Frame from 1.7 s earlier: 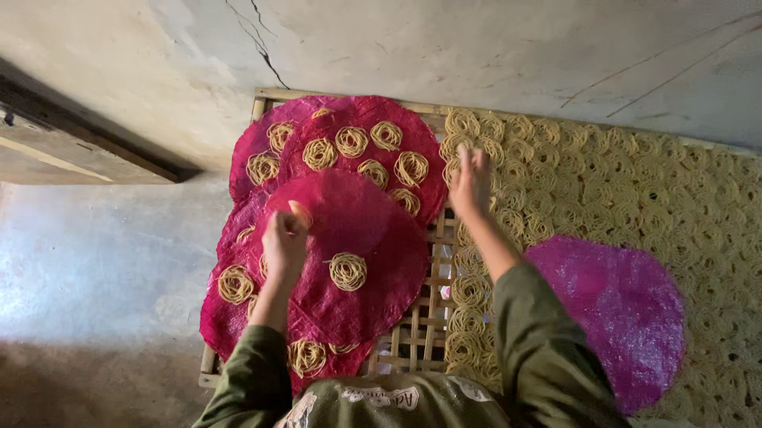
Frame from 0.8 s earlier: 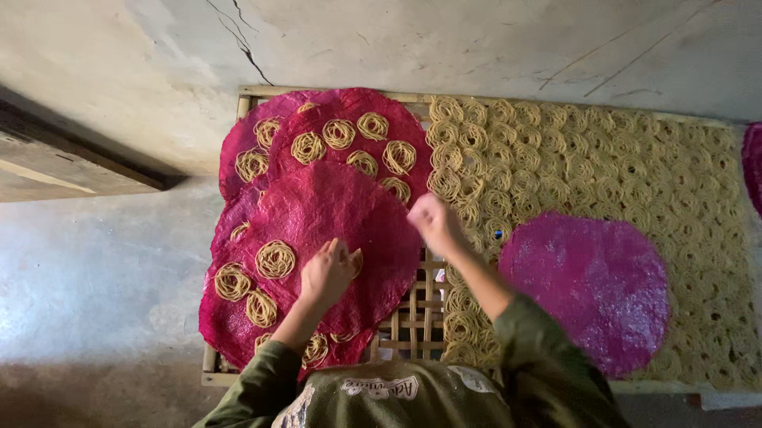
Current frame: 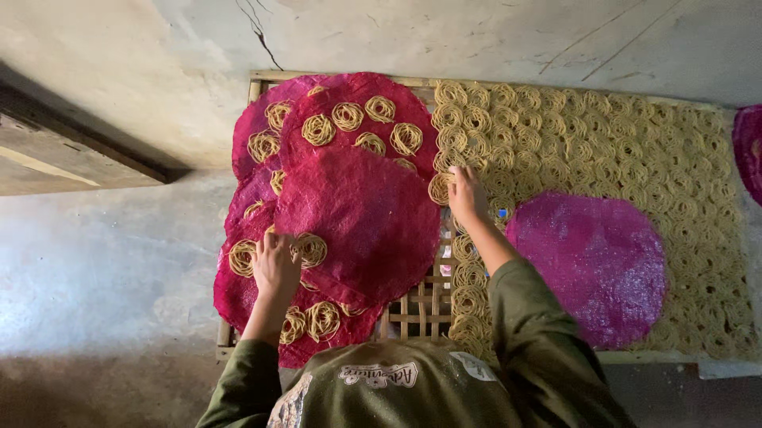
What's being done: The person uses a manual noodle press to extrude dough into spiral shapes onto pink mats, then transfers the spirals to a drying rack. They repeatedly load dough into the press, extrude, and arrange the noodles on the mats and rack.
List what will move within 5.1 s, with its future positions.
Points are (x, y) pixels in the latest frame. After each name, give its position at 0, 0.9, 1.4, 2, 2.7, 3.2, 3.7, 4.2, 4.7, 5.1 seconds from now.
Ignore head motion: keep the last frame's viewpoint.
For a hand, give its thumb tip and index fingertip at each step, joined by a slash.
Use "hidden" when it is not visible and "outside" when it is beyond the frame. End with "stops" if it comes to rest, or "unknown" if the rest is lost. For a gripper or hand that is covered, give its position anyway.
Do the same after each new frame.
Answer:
round purple-pink mat: (586, 269) (586, 269) (586, 269) (583, 266) (736, 343) outside outside outside outside outside
round crimson mat: (357, 226) (360, 238) (308, 266) (320, 255) (525, 254) outside outside outside stops
yellow noodle spiral: (308, 250) (416, 236) (442, 207) hidden hidden hidden hidden hidden hidden hidden
left hand: (303, 249)/(288, 232) (303, 261)/(289, 247) (216, 282)/(198, 266) (290, 224)/(278, 194) (579, 264)/(581, 220) outside outside outside outside outside
right hand: (447, 179)/(450, 164) (419, 237)/(417, 241) (453, 197)/(464, 185) (503, 239)/(514, 236) outside outside outside outside outside outside

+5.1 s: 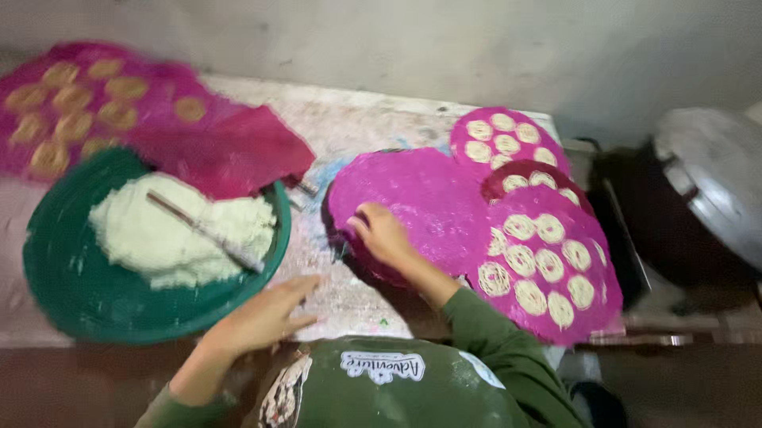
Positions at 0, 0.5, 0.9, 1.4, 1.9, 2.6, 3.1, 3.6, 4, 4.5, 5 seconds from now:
manual noodle press: (302, 193) (302, 193) (278, 160) (391, 121) (445, 206) (397, 237) (400, 231) (402, 212) (416, 203) (368, 198) (368, 197)
round purple-pink mat: (413, 214) (419, 200) (419, 200) (403, 223) (410, 208) stops
round crimson mat: (226, 152) (235, 126) (337, 129) stops
left hand: (315, 318)/(318, 276) (260, 295)/(250, 263) (237, 276)/(236, 256) (347, 257)/(336, 233) (354, 181)/(358, 170) (321, 178)/(341, 189) (321, 176)/(342, 187) (356, 187)/(386, 207) (350, 207)/(355, 198) (287, 154)/(312, 168) (290, 156)/(310, 166)
right hand: (350, 219)/(358, 211) (298, 94)/(291, 77) (291, 190)/(296, 161) (412, 160)/(394, 173) (472, 241)/(456, 256) (430, 236)/(443, 269) (432, 231)/(448, 264) (433, 221)/(433, 233) (443, 215)/(442, 238) (398, 198)/(404, 215) (398, 196)/(406, 214)

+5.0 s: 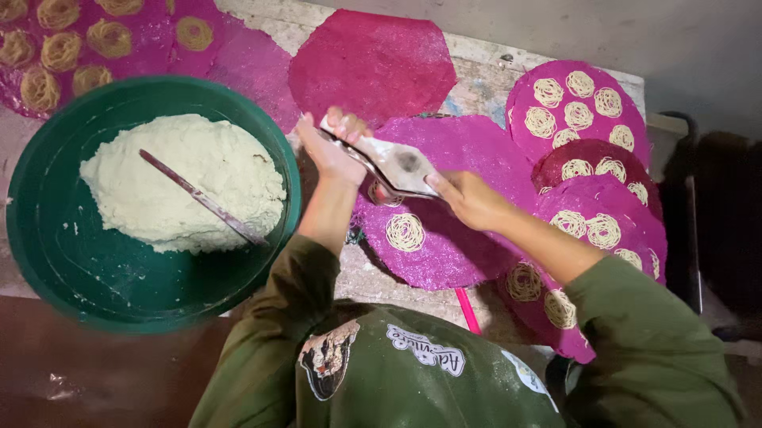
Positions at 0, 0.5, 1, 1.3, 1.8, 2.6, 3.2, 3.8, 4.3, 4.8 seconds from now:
manual noodle press: (396, 168) (409, 146) (438, 116) (358, 196) (273, 326) (135, 191) (93, 204) (61, 229) (77, 228) (82, 215)
long flat knife: (204, 199) (204, 199) (204, 199) (204, 199) (204, 199) (230, 203) (181, 127) (344, 96) hidden hidden
lump of pale dough: (183, 182) (183, 182) (183, 182) (183, 182) (183, 182) (183, 182) (183, 182) (183, 182) (183, 182) (168, 199)
left hand: (309, 109)/(332, 126) (344, 101)/(385, 117) (370, 166)/(359, 132) (381, 219)/(383, 196) (260, 322)/(274, 297) (153, 229)/(146, 212) (126, 232)/(118, 221) (109, 246)/(112, 237) (113, 241)/(104, 234) (115, 233)/(106, 223)
right hand: (431, 176)/(438, 193) (445, 161)/(451, 173) (465, 144)/(463, 159) (422, 236)/(423, 195) (323, 326)/(317, 310) (252, 211)/(255, 184) (256, 132)/(246, 115) (372, 114)/(380, 109) (235, 105)/(249, 114) (175, 174)/(194, 160)

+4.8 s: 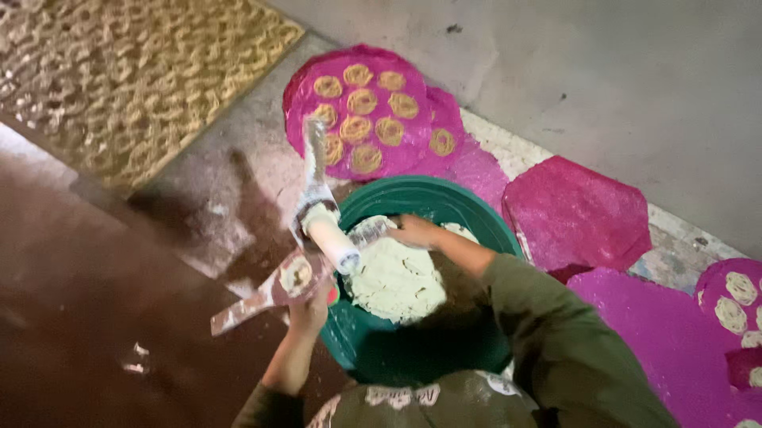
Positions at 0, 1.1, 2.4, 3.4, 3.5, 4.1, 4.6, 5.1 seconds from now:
manual noodle press: (312, 250) (320, 258) (326, 259) (315, 249) (311, 245) (325, 243) (329, 240) (330, 226)
long flat knife: hidden hidden hidden hidden hidden hidden (425, 254) (410, 310)
lump of pale dough: (402, 271) (401, 316) (406, 297) (417, 292) (413, 291) (409, 300) stops
left hand: (327, 273)/(324, 262) (334, 278)/(328, 266) (340, 281)/(332, 268) (324, 276)/(321, 261) (322, 272)/(320, 260) (333, 265)/(329, 261) (341, 262)/(334, 254) (339, 252)/(335, 246)
right hand: (377, 237)/(381, 225) (430, 287)/(415, 287) (397, 270)/(395, 242) (371, 294)/(375, 258) (390, 295)/(403, 248) (507, 227)/(514, 236) (445, 263)/(435, 255) (418, 321)/(401, 309)

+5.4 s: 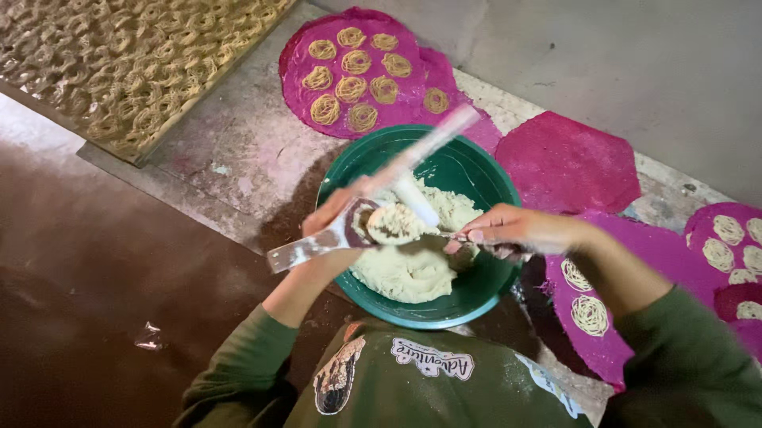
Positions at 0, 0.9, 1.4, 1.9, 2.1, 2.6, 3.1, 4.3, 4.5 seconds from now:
manual noodle press: (369, 214) (374, 208) (392, 219) (379, 215) (376, 214) (354, 183) (367, 173) (558, 313) (606, 300)
long flat knife: (458, 238) (473, 214) (457, 216) (465, 220) (485, 195) (420, 190) (407, 191) (417, 238) (417, 238)
left hand: (379, 221)/(367, 185) (380, 226)/(377, 194) (400, 243)/(402, 209) (395, 235)/(404, 208) (384, 221)/(393, 187) (374, 198)/(363, 165) (377, 194)/(370, 155) (562, 342)/(572, 318) (589, 327)/(598, 304)
right hand: (467, 237)/(454, 242) (461, 231)/(456, 222) (435, 234)/(425, 221) (447, 228)/(446, 222) (488, 218)/(474, 209) (443, 215)/(437, 198) (421, 214)/(411, 194) (596, 365)/(613, 319) (678, 389)/(616, 340)

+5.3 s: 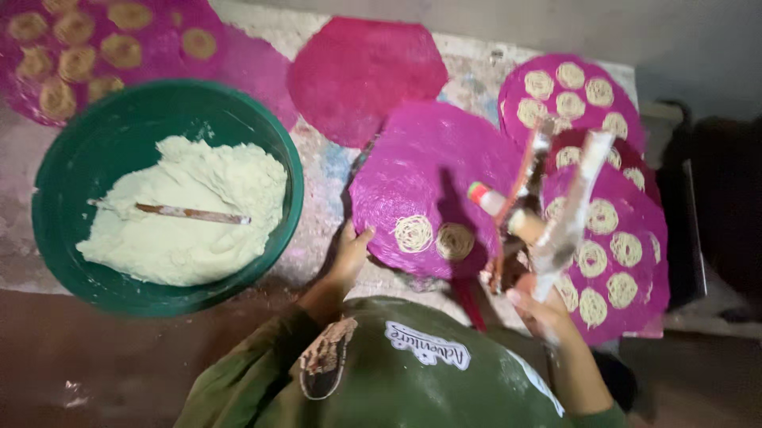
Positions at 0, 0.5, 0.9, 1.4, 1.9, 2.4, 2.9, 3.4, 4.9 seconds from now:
manual noodle press: (538, 232) (433, 240) (426, 205) (414, 189) (412, 181) (421, 172) (454, 185) (455, 181) (394, 132)
left hand: (374, 222)/(367, 205) (336, 182)/(370, 156) (337, 140)/(352, 137) (328, 131)/(342, 136) (325, 122)/(345, 123) (353, 193)/(358, 184) (359, 251)/(367, 236) (358, 205)/(369, 181) (307, 88)/(336, 83)
right hand: (515, 296)/(520, 293) (491, 267)/(460, 282) (472, 215)/(463, 260) (449, 202)/(456, 236) (451, 197)/(450, 211) (453, 199)/(446, 200) (497, 216)/(459, 215) (480, 209)/(459, 223) (432, 139)/(433, 160)

